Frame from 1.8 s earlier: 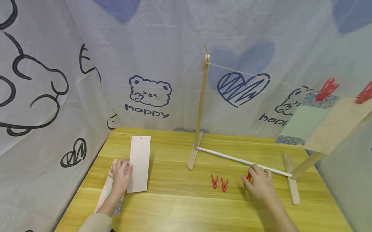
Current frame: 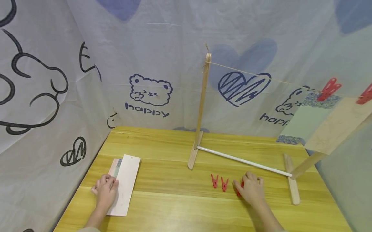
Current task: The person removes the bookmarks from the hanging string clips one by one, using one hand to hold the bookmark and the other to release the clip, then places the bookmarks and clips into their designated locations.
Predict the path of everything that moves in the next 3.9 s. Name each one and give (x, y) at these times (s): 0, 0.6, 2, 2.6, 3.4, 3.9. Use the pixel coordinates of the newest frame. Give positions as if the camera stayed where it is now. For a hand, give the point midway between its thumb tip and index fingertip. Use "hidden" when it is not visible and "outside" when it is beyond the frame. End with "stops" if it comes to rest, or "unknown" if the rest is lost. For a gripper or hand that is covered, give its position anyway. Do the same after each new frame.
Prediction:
left hand: (120, 178) (119, 178) (120, 179) (121, 179) (121, 179) (129, 170)
right hand: (234, 179) (233, 179) (233, 176) (233, 176) (234, 175) (237, 170)

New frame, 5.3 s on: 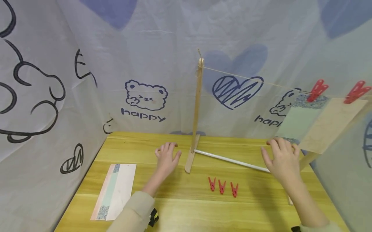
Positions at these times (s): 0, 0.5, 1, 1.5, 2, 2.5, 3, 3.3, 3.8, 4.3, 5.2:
left hand: (179, 146) (198, 138) (211, 134) (224, 131) (235, 126) (245, 123) (256, 126) (262, 126) (272, 125) (279, 125) (278, 128)
right hand: (260, 145) (269, 133) (279, 125) (293, 115) (310, 104) (320, 89) (320, 85) (317, 84) (315, 81) (313, 83) (312, 84)

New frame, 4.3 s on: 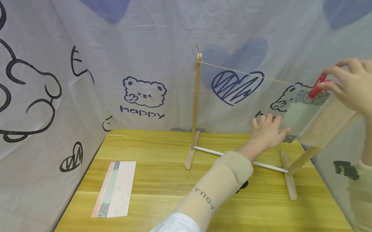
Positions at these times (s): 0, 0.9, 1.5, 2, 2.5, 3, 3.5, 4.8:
green bookmark with blue patterned ends: (299, 117) (299, 122) (299, 121) (297, 120) (291, 118) (288, 118) (286, 120) (261, 126)
red clothespin: (318, 86) (318, 87) (318, 86) (321, 85) (323, 82) (328, 78) (333, 77) (326, 98)
left hand: (280, 121) (279, 124) (278, 127) (276, 126) (272, 125) (269, 124) (266, 127) (246, 131)
right hand: (316, 77) (315, 78) (315, 76) (319, 78) (322, 72) (327, 69) (333, 67) (325, 93)

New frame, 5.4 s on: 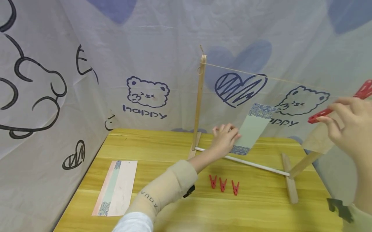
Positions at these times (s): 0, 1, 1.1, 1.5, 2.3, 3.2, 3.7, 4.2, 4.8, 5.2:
green bookmark with blue patterned ends: (252, 131) (240, 136) (238, 137) (230, 138) (217, 144) (194, 149) (184, 152) (176, 154) (163, 159) (154, 163)
red clothespin: (320, 115) (303, 129) (301, 131) (295, 135) (284, 147) (274, 159) (270, 165) (266, 170) (258, 176) (254, 179)
left hand: (236, 136) (225, 140) (224, 140) (217, 142) (206, 147) (186, 152) (176, 154) (169, 157) (156, 162) (149, 166)
right hand: (320, 110) (299, 126) (297, 127) (289, 134) (275, 146) (265, 158) (261, 163) (257, 168) (250, 172) (246, 175)

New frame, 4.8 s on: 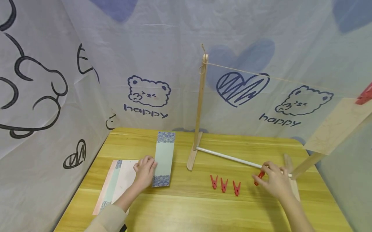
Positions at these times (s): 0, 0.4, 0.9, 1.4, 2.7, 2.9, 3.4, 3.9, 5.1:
green bookmark with blue patterned ends: (164, 159) (155, 163) (147, 169) (141, 175) (131, 184) stops
red clothespin: (260, 177) (255, 180) (253, 183) (253, 185) (252, 188) (252, 189) (251, 189) (251, 189) hidden
left hand: (157, 162) (150, 165) (141, 171) (134, 176) (126, 180) (125, 180) (124, 181) (124, 182) (125, 184)
right hand: (252, 173) (248, 176) (245, 179) (245, 181) (244, 184) (244, 183) stops

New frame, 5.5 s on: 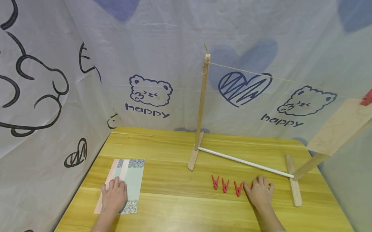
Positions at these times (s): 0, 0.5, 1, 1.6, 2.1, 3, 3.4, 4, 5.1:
left hand: (127, 183) (127, 183) (126, 183) (134, 175) (147, 169) (172, 161) (185, 157) (208, 149) (246, 142)

